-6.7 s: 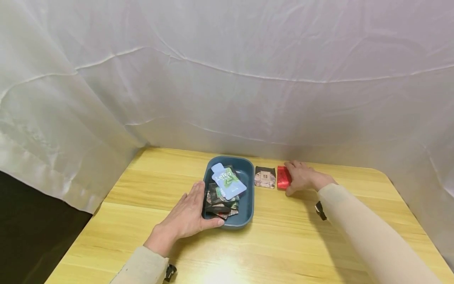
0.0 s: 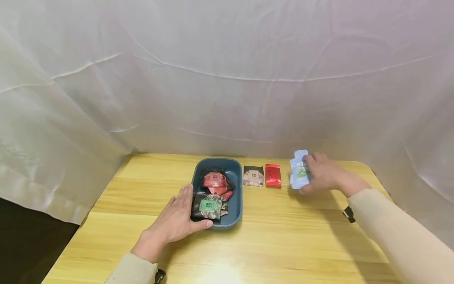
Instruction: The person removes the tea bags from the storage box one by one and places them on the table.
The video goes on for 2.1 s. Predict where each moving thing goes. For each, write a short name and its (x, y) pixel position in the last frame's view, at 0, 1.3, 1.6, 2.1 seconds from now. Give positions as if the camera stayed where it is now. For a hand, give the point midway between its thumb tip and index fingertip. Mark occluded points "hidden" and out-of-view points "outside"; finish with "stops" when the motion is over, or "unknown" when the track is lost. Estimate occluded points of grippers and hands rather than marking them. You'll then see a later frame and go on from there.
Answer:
light blue sachet: (300, 170) (291, 173) (291, 173) (293, 187)
right hand: (302, 176) (293, 177) (293, 176) (275, 167)

